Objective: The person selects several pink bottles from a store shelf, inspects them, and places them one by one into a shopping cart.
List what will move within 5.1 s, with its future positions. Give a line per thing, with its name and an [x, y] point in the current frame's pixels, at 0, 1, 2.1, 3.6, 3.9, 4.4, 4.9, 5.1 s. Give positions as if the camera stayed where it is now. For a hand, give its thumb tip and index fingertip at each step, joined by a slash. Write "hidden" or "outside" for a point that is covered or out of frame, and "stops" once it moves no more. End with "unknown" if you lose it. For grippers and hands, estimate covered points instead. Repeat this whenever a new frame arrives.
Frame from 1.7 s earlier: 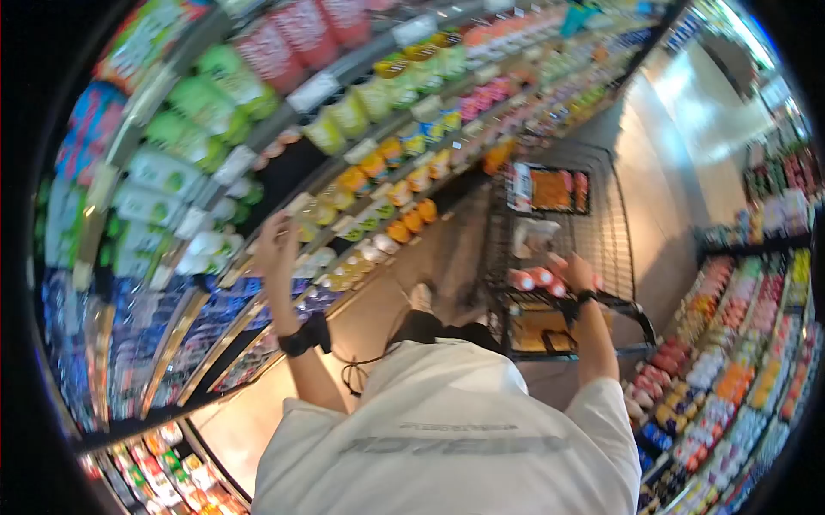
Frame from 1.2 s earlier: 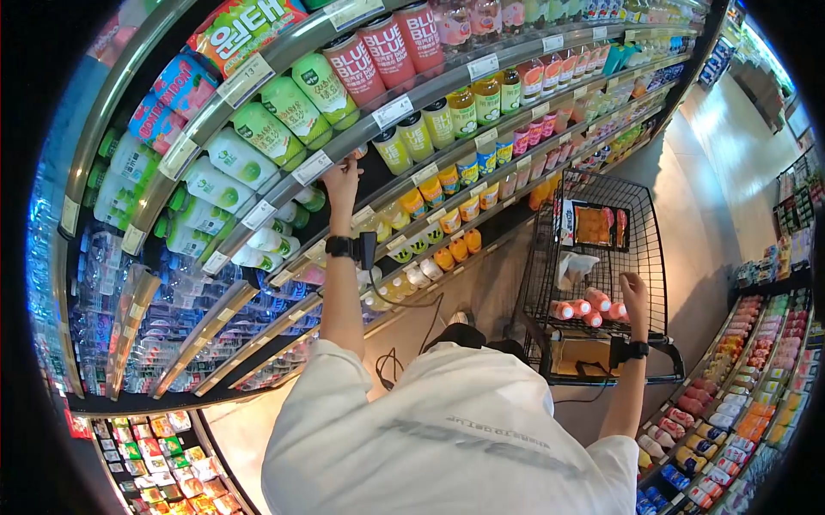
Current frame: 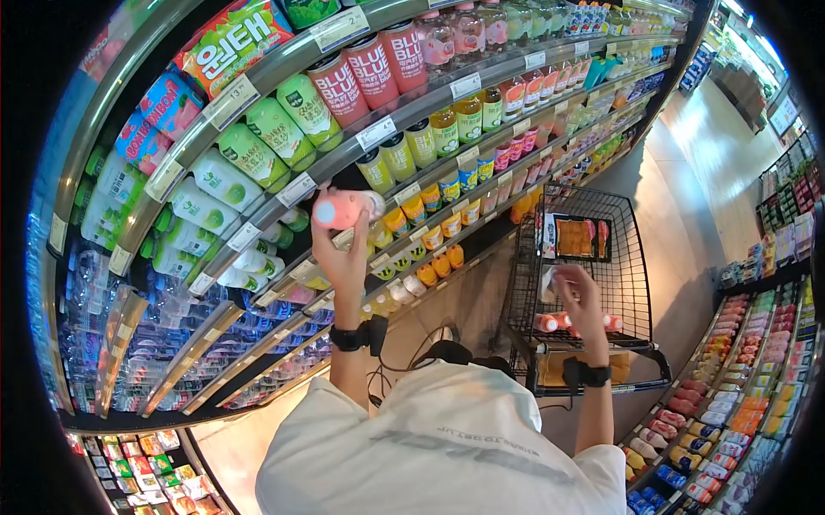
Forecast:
pink drink bottle: [346, 209] [523, 227] [562, 279] [570, 273] [579, 293] [566, 309] stops
left hand: [363, 213]/[331, 194] [538, 254]/[505, 175] [536, 268]/[563, 253] [517, 276]/[524, 220] [474, 257]/[479, 229] [357, 237]/[356, 230] [326, 188]/[323, 188] [330, 176]/[314, 169]
right hand: [560, 279]/[558, 271] [577, 263]/[571, 243] [561, 312]/[591, 269] [622, 265]/[606, 279] [590, 283]/[598, 285] [564, 300]/[571, 298] [572, 300]/[577, 293] [589, 293]/[590, 288]

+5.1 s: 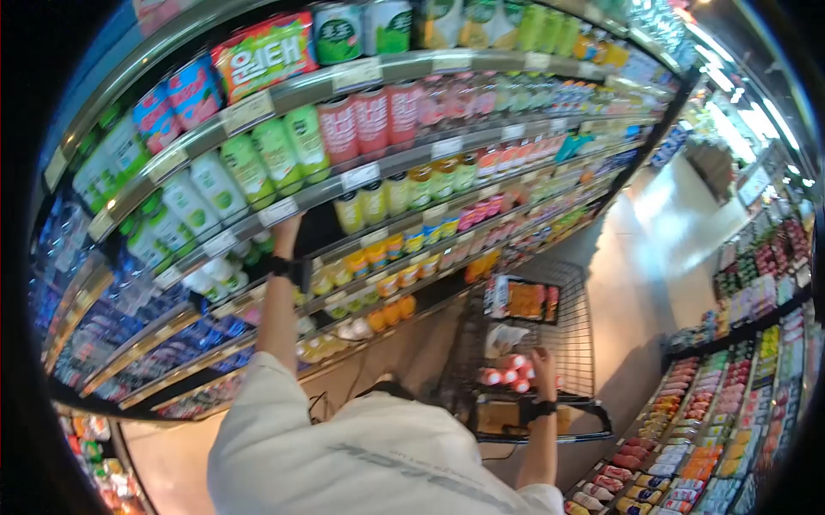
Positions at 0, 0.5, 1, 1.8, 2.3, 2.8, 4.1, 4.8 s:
pink drink bottle: [299, 214] [297, 218] [348, 256] [504, 318] [492, 317] [501, 318] [503, 348] [496, 357]
left hand: [306, 206]/[293, 196] [302, 213]/[295, 209] [348, 247]/[336, 228] [524, 338]/[526, 278] [511, 319]/[515, 281] [525, 324]/[522, 292] [410, 309]/[407, 287] [316, 244]/[310, 232]
right hand: [534, 350]/[535, 346] [539, 347]/[539, 343] [497, 329]/[513, 304] [514, 356]/[499, 335] [482, 370]/[501, 340] [482, 370]/[498, 341] [501, 349]/[506, 342] [491, 360]/[496, 353]

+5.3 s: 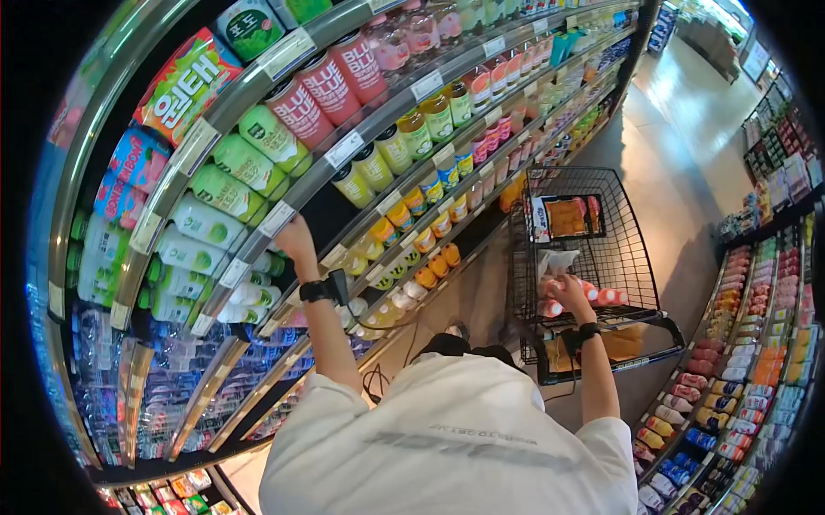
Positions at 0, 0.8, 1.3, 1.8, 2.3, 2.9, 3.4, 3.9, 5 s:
pink drink bottle: hidden hidden [310, 239] [427, 241] [512, 237] [528, 247] [524, 244] [525, 253] [598, 282]
left hand: [296, 209]/[284, 209] [293, 204]/[283, 202] [322, 230]/[298, 222] [402, 227]/[402, 215] [524, 251]/[494, 196] [550, 260]/[544, 213] [546, 264]/[535, 222] [551, 287]/[537, 235] [558, 293]/[585, 255]
right hand: [552, 287]/[557, 274] [561, 281]/[566, 270] [558, 276]/[561, 263] [482, 302]/[498, 226] [549, 273]/[505, 273] [555, 294]/[520, 275] [538, 298]/[520, 266] [527, 314]/[524, 272] [622, 257]/[604, 263]

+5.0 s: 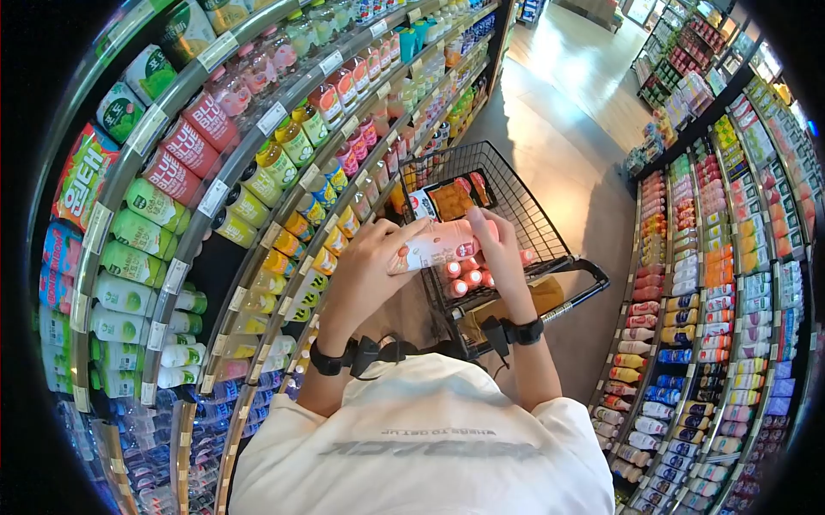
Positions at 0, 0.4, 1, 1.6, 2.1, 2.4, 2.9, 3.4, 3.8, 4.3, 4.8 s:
pink drink bottle: [445, 242] [467, 205] [490, 245] [493, 250] stops
pink drink bottle: hidden hidden hidden hidden hidden hidden hidden [207, 269] [223, 274] [344, 231] [381, 212]
left hand: [414, 266]/[424, 221] [336, 338]/[357, 290] [200, 497]/[200, 452] [252, 286]/[252, 284] [200, 243]/[192, 246] [208, 242]/[200, 245] [210, 243]/[203, 245] [213, 255]/[203, 257] [218, 270]/[208, 270] [343, 221]/[331, 186] [413, 222]/[377, 170]
right hand: [471, 212]/[462, 224] [499, 198]/[496, 212] [495, 235]/[498, 229] [498, 247]/[500, 241] [520, 221]/[521, 216] [518, 226]/[516, 222] [503, 229]/[504, 223] [480, 231]/[477, 224] [402, 257]/[399, 231] [365, 292]/[369, 255] [458, 227]/[451, 215]

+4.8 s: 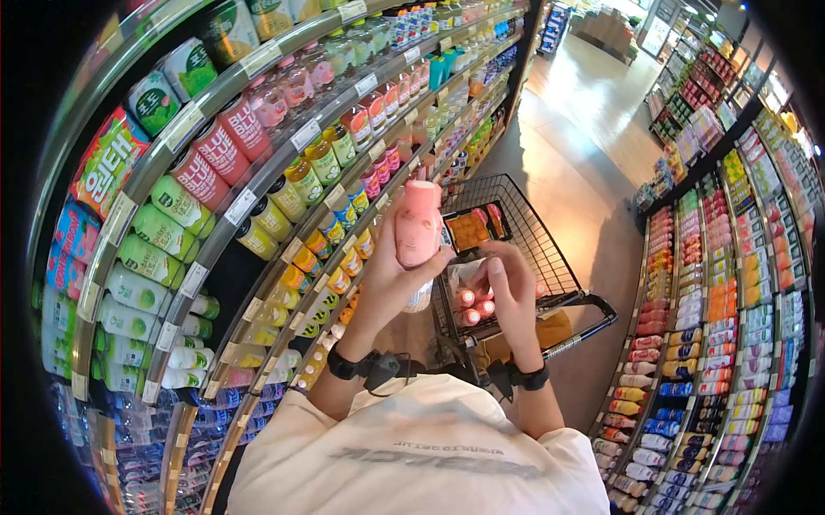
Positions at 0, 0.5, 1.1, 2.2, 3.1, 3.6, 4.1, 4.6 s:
pink drink bottle: [419, 242] [516, 269] [529, 259] [533, 276] hidden hidden [529, 277] [529, 277]
pink drink bottle: hidden hidden hidden hidden hidden [229, 272] [282, 274] [409, 250]
left hand: [449, 254]/[417, 201] [507, 312]/[494, 253] [484, 287]/[487, 241] [258, 298]/[253, 305] [215, 257]/[206, 256] [237, 269]/[222, 260] [289, 272]/[256, 250] [440, 267]/[407, 207]
right hand: [489, 262]/[482, 250] [531, 257]/[531, 238] [555, 232]/[549, 243] [536, 265]/[538, 261] [520, 271]/[516, 268] [494, 271]/[489, 266] [423, 296]/[429, 252] [446, 299]/[413, 286]

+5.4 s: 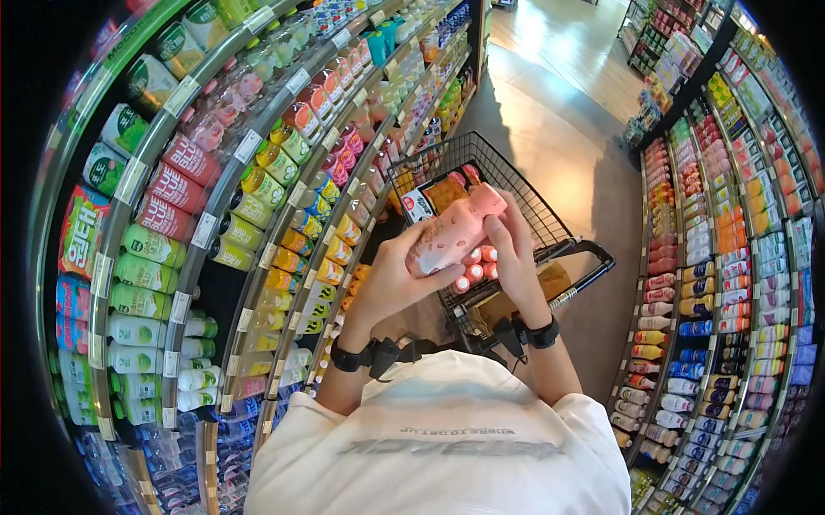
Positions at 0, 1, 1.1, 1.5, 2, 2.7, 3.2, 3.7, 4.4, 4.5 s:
pink drink bottle: [454, 232] [500, 235] [505, 231] [539, 214] [538, 237] stops
pink drink bottle: hidden hidden hidden hidden hidden hidden hidden hidden [283, 300] [316, 295]
left hand: [458, 274]/[446, 220] [499, 273]/[481, 230] [491, 272]/[475, 224] [416, 263]/[399, 237] [285, 294]/[280, 293] [199, 284]/[193, 283] [200, 276]/[194, 278] [205, 277]/[197, 279] [256, 293]/[259, 290] [270, 290]/[284, 282]
right hand: [491, 211]/[476, 195] [510, 208]/[506, 219] [514, 205]/[519, 210] [541, 208]/[549, 204] [529, 239]/[539, 238] [512, 216]/[509, 213] [463, 233]/[460, 226] [457, 249]/[451, 240] [397, 296]/[385, 254] [395, 310]/[383, 257]

